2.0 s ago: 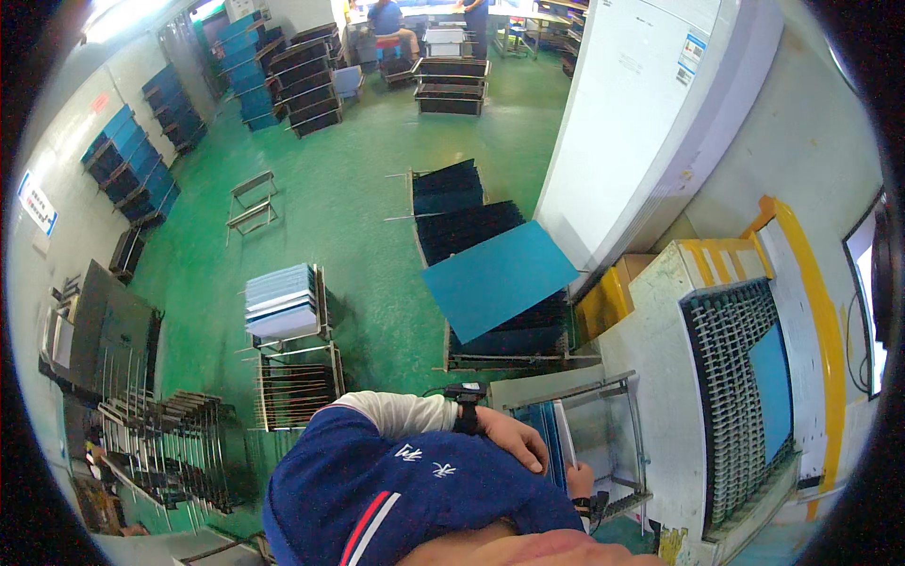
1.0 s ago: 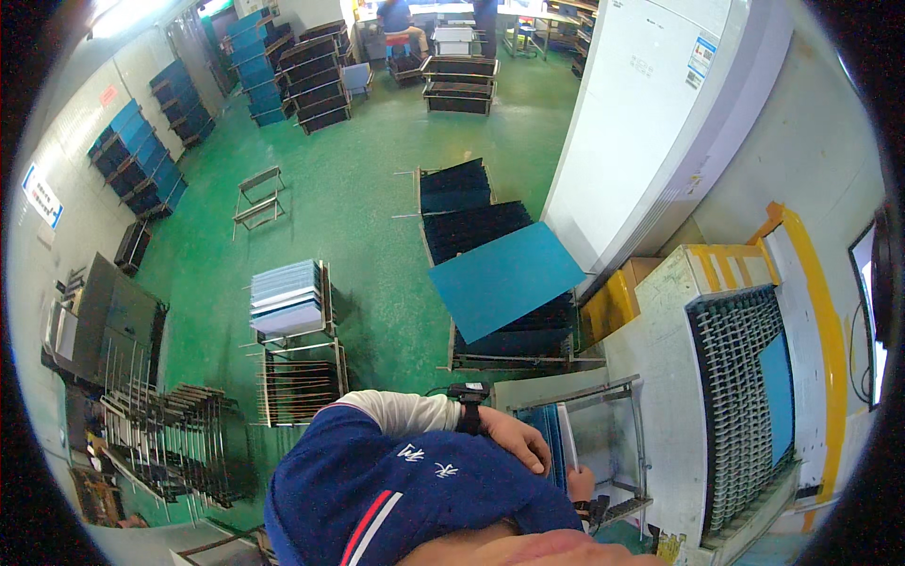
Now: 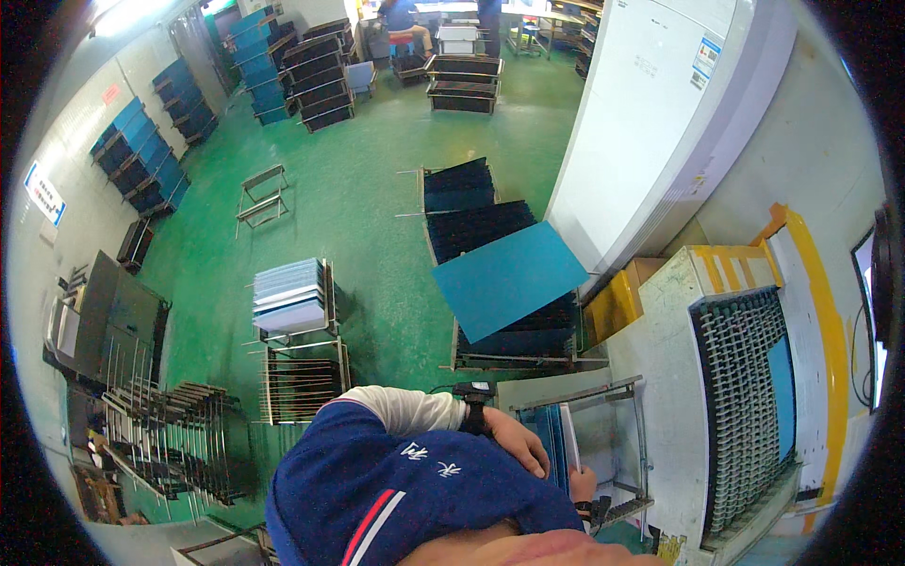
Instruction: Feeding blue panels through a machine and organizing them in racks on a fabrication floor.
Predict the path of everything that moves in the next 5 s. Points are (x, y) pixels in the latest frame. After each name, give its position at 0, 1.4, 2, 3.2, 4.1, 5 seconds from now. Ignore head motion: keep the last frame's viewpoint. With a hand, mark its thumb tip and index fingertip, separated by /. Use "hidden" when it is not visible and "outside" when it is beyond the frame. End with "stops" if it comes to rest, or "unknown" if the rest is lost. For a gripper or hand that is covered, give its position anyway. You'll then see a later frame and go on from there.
left hand: (540, 478)/(544, 483) (541, 478)/(541, 481) (539, 476)/(549, 477) (546, 473)/(535, 472) stops

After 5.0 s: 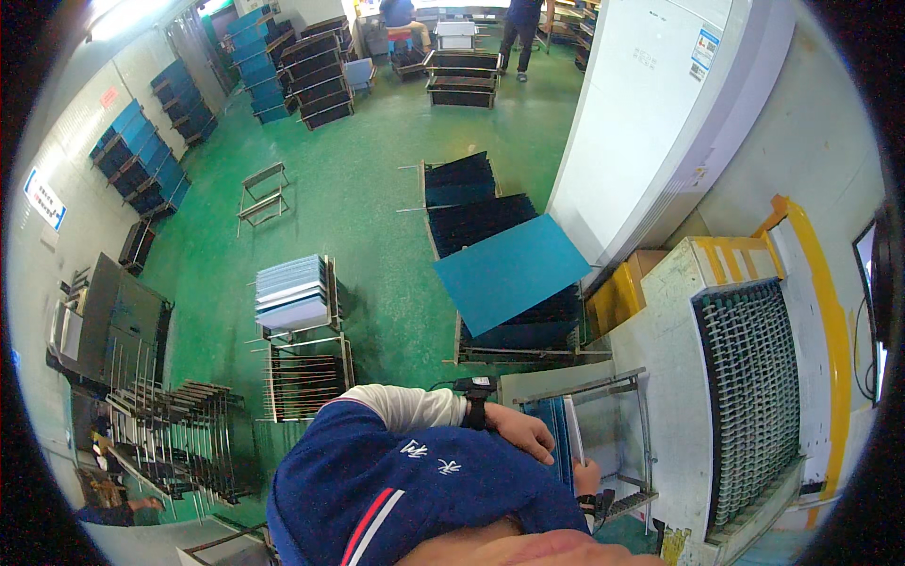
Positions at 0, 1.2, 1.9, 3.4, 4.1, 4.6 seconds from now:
white sheet: (573, 432) (575, 432) (605, 457) (780, 381) stops
left hand: (548, 463)/(536, 462) (550, 460)/(540, 460) (520, 451)/(525, 452) (534, 427)/(526, 429) (458, 412)/(447, 410) (449, 406)/(440, 408)
right hand: (575, 464)/(579, 461) (578, 461)/(581, 467) (617, 483)/(630, 489) (747, 402)/(739, 396) (567, 448)/(565, 452) (570, 449)/(565, 456)

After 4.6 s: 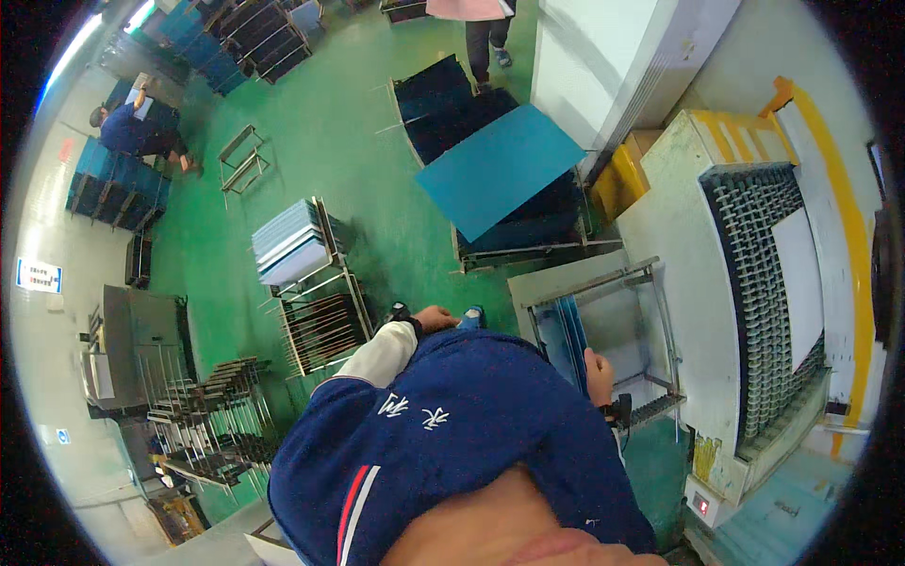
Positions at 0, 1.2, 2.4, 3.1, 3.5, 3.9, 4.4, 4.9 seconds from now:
blue panel: (574, 340) (629, 367) (764, 322) (786, 299) stops
pink documents in plastic sleeves: (470, 7) (470, 7) (470, 7) (470, 7) (470, 7) (540, 34) (570, 23) (571, 43)
left hand: (459, 320)/(451, 325) (467, 325)/(458, 327) (464, 324)/(454, 327) (457, 279)/(449, 286) (480, 211)/(469, 208) (499, 188)/(505, 169) (523, 171)/(540, 168) (527, 169)/(529, 169)
right hand: (589, 353)/(585, 360) (669, 384)/(671, 395) (748, 373)/(739, 360) (720, 355)/(710, 348) (586, 352)/(584, 353) (573, 347)/(576, 352) stops

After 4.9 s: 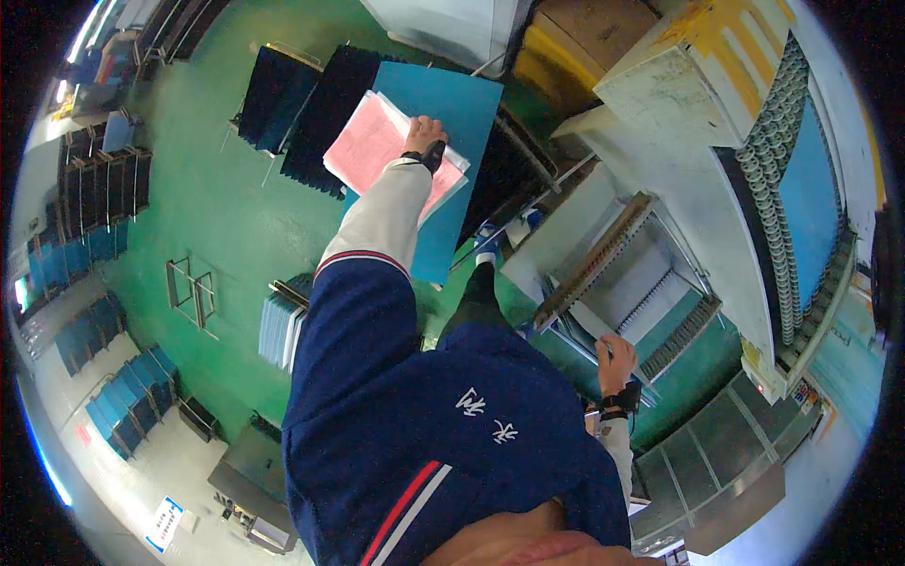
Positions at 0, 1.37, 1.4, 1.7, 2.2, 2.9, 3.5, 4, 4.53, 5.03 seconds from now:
blue panel: hidden hidden hidden hidden hidden hidden (593, 336) (594, 337) (597, 334) (631, 384)
pink documents in plastic sleeves: (392, 156) (600, 247) (613, 263) (638, 298) (629, 299) (622, 299) (597, 285) (576, 251) (544, 272) (550, 255)
left hand: (437, 142)/(438, 139) (546, 296)/(563, 262) (564, 313)/(583, 278) (623, 333)/(637, 294) (598, 339)/(610, 310) (576, 359)/(586, 338) (550, 385)/(564, 361) (517, 392)/(530, 352) (502, 404)/(518, 366) (509, 413)/(516, 358)
right hand: (600, 346)/(604, 342) (637, 331)/(660, 302) (650, 334)/(676, 304) (670, 358)/(666, 341) (678, 347)/(668, 335) (647, 365)/(646, 346) (614, 359)/(619, 343) (621, 355)/(619, 353) (622, 353)/(625, 350) (671, 399)/(673, 396)

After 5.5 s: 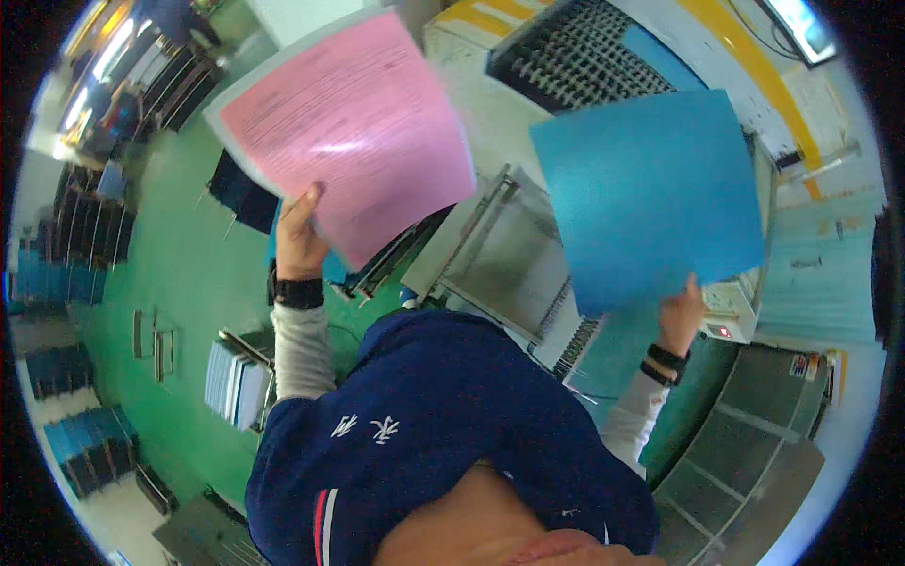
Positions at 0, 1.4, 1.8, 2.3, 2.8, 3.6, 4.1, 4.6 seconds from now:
blue panel: (651, 198) (664, 114) stops
pink documents in plastic sleeves: (353, 139) (433, 181) (456, 195) (444, 215) (403, 242) (412, 227) (408, 218) (398, 215)
left hand: (329, 205)/(326, 185) (378, 233)/(384, 208) (397, 237)/(411, 214) (375, 249)/(389, 221) (337, 245)/(349, 214) (362, 246)/(377, 226) (367, 243)/(382, 225) (364, 244)/(376, 227)
right hand: (672, 284)/(683, 278) (637, 156)/(621, 155) (566, 197)/(541, 196) (535, 221)/(520, 207) (495, 221)/(485, 200) (480, 243)/(483, 211) (453, 227)/(493, 164) (465, 215)/(486, 152)

